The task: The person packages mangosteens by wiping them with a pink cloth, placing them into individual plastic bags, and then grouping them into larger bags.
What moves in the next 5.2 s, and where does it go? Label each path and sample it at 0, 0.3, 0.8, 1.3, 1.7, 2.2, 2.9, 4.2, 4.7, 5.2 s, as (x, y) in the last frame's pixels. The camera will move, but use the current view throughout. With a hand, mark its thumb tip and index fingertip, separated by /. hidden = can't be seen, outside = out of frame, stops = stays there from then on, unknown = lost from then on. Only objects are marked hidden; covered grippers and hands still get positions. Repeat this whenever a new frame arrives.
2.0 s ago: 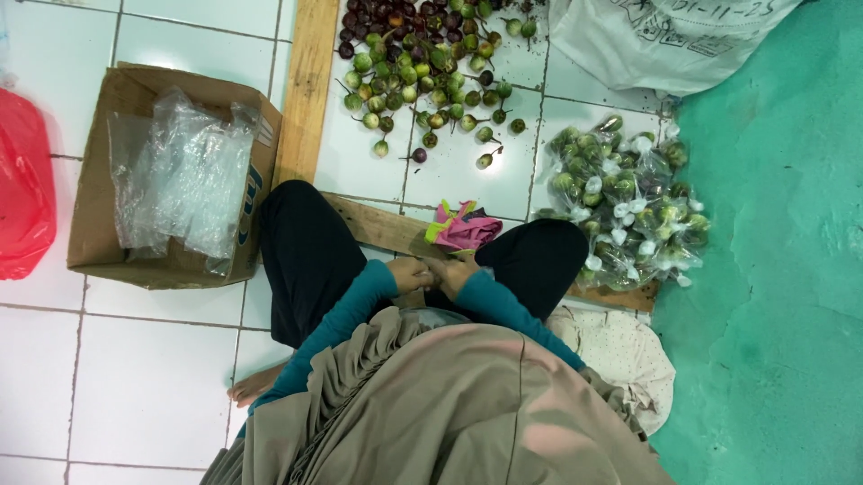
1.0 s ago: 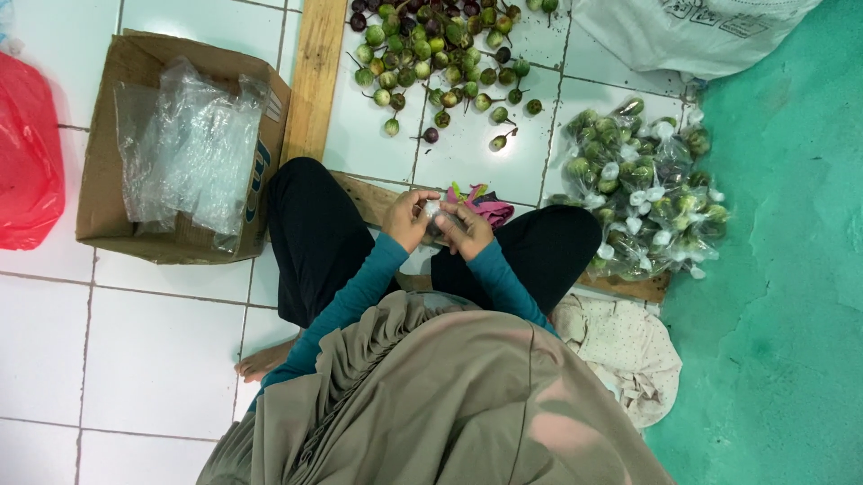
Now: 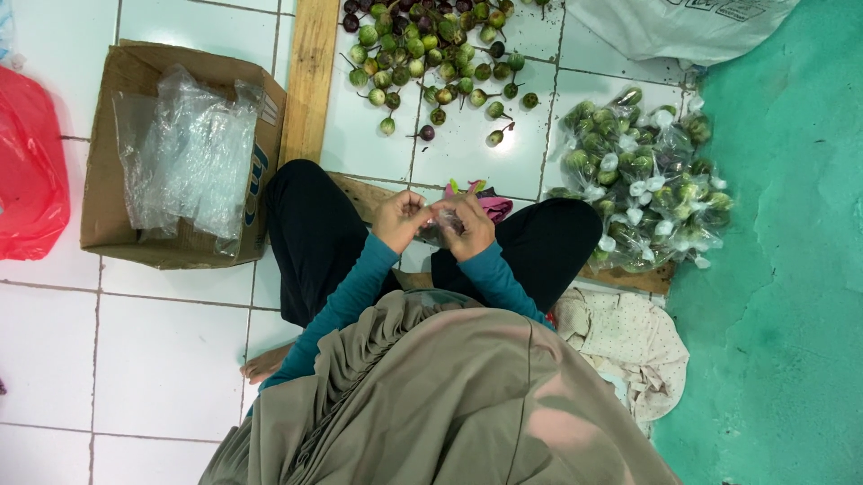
small clear bag filled with green fruit: (434, 228) (435, 223) (441, 226) (452, 230) (484, 240) (652, 215) (663, 210) hidden hidden hidden
empty clear plastic bag: hidden hidden hidden hidden hidden hidden hidden hidden (234, 212) (219, 203)
left hand: (433, 206)/(425, 209) (431, 205)/(429, 205) (433, 217)/(439, 210) (455, 214)/(456, 205) (488, 200)/(484, 198) (636, 234)/(667, 199) (625, 223)/(659, 207) (232, 248)/(231, 241) (243, 236)/(222, 222) (197, 233)/(167, 223)
right hand: (439, 212)/(434, 202) (449, 221)/(455, 187) (444, 217)/(444, 198) (457, 213)/(460, 204) (491, 204)/(486, 205) (659, 203)/(654, 191) (667, 221)/(681, 202) (231, 241)/(236, 231) (245, 229)/(253, 224) (245, 195)/(222, 197)

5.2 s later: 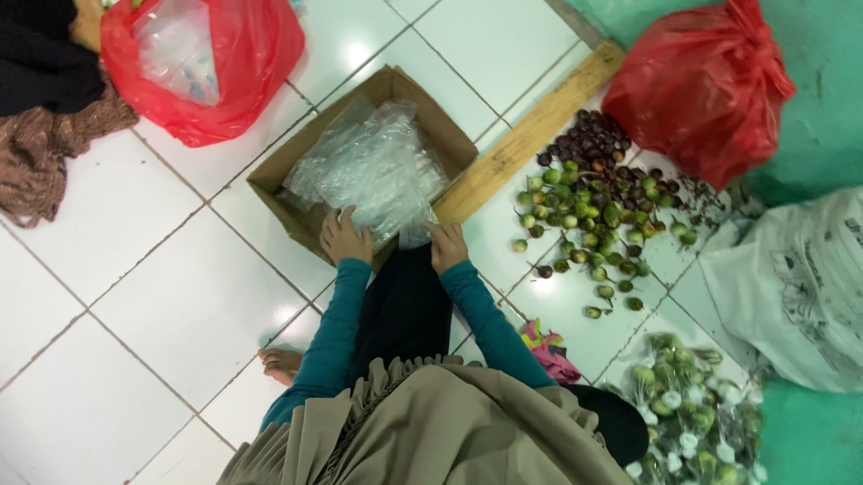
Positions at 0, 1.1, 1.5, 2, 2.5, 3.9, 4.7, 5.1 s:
pink cloth with yellow-green trim: (546, 352) (619, 392) (670, 427) (660, 429) (650, 430) (621, 391) (596, 401) (624, 398)
small round green fruit with a stem: (599, 273) (599, 273) (599, 273) (608, 298) (576, 357) (575, 371) (584, 388) (589, 397)
empty clear plastic bag: (415, 226) (509, 289) stops
left hand: (363, 226)/(352, 205) (550, 338)/(556, 331) (609, 323)/(623, 315) (609, 307)/(617, 303) (590, 364)/(590, 351) (585, 385)/(579, 346) (604, 415)/(609, 367) (594, 417)/(616, 372)
right hand: (435, 233)/(421, 224) (623, 401)/(630, 386) (675, 441)/(679, 427) (666, 441)/(669, 427) (661, 440)/(666, 432) (582, 375)/(575, 374) (580, 397)/(599, 386) (632, 405)/(632, 400)

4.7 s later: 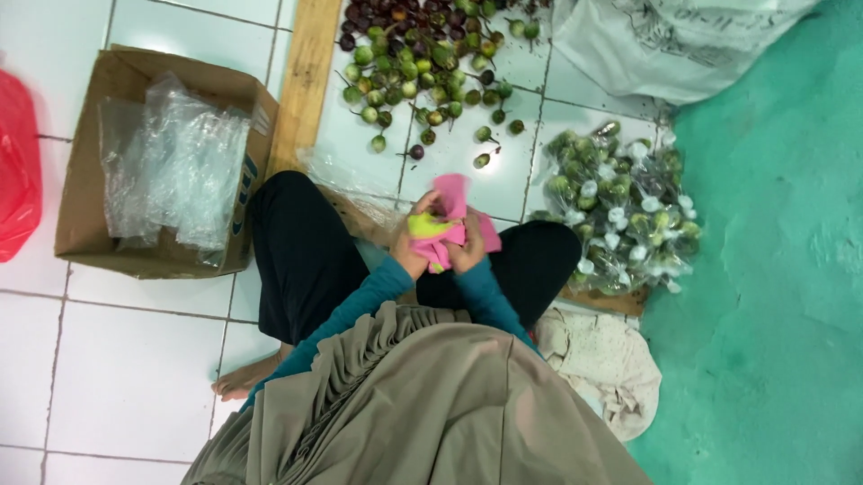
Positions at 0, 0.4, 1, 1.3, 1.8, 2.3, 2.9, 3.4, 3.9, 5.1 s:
pink cloth with yellow-green trim: (444, 225) (486, 207) (469, 220) (463, 221) (463, 222) (470, 227) (457, 231) (455, 230) (461, 227) (453, 237)
small round green fruit with a stem: (431, 221) (435, 226) (441, 227) (436, 234) (445, 231) (454, 229) hidden hidden (444, 226) hidden
left hand: (453, 232)/(437, 188) (443, 239)/(432, 189) (446, 239)/(429, 181) (453, 248)/(434, 183) (445, 232)/(443, 205) (443, 224)/(445, 216) (440, 226)/(446, 220) (434, 226)/(439, 222) (434, 219)/(439, 203) (432, 219)/(440, 206)
right hand: (436, 230)/(448, 211) (499, 208)/(502, 204) (452, 222)/(456, 214) (463, 218)/(460, 225) (469, 214)/(470, 206) (456, 225)/(464, 207) (457, 232)/(464, 215) (455, 229)/(460, 214) (448, 238)/(462, 217) (451, 237)/(456, 223)

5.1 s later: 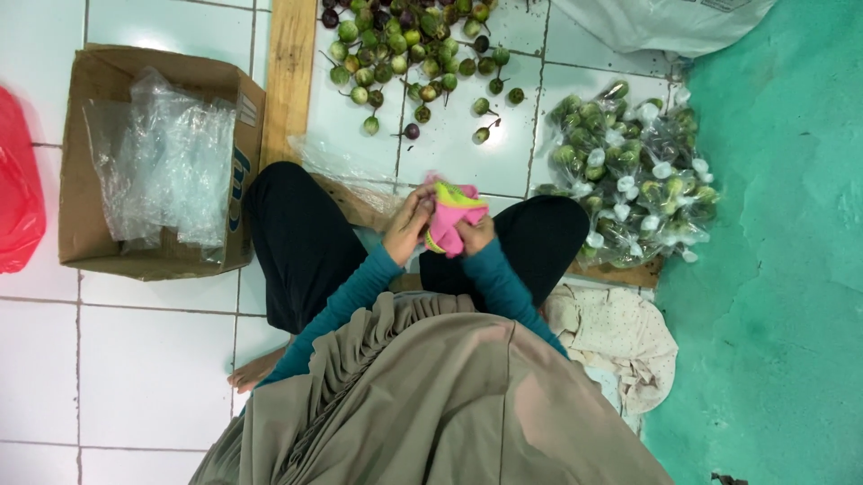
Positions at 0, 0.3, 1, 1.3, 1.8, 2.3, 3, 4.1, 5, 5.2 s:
pink cloth with yellow-green trim: (453, 216) (456, 212) (465, 211) (461, 217) (500, 202) (484, 214) (479, 209) (480, 218) (449, 222) (467, 214)
small round green fruit with a stem: hidden hidden hidden (436, 222) (448, 218) (451, 225) (446, 221) (454, 225) (434, 235) (406, 228)
left hand: (427, 200)/(435, 185) (436, 213)/(437, 193) (436, 211)/(443, 205) (430, 206)/(447, 222) (440, 213)/(446, 214) (447, 222)/(455, 224) (437, 212)/(449, 224) (455, 231)/(450, 215) (448, 236)/(425, 206) (418, 228)/(400, 204)
right hand: (451, 215)/(456, 201) (456, 204)/(464, 191) (463, 199)/(473, 188) (462, 201)/(472, 190) (503, 201)/(509, 189) (488, 210)/(491, 205) (486, 210)/(487, 204) (486, 212)/(485, 211) (454, 220)/(462, 222) (482, 205)/(491, 197)

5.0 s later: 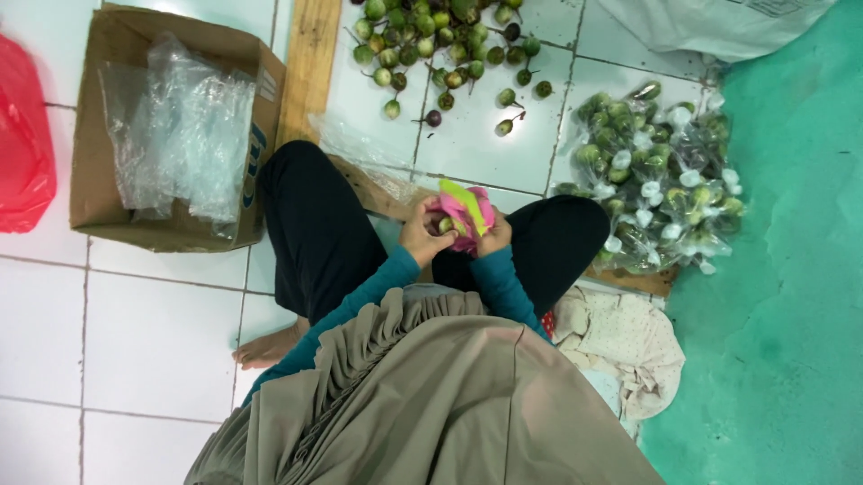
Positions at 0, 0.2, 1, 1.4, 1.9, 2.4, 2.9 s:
pink cloth with yellow-green trim: (464, 213) (483, 206) (487, 183) stops
small round green fruit with a stem: (445, 225) (417, 216) (457, 219) (476, 228) (456, 217) (472, 202) hidden
empty clear plastic bag: (361, 152) (361, 152) (361, 152) (361, 152) (385, 191) (445, 226) (431, 202)
left hand: (459, 227)/(438, 195) (430, 216)/(412, 191) (424, 204)/(425, 189) (407, 204)/(398, 191) (422, 208)/(418, 207) (447, 225)/(444, 217) (416, 180)/(408, 178)
right hand: (466, 211)/(474, 214) (495, 198)/(505, 190) (478, 210)/(477, 212) (498, 221)/(494, 220) (474, 215)/(471, 210) (454, 207)/(452, 200) (445, 192)/(443, 172)

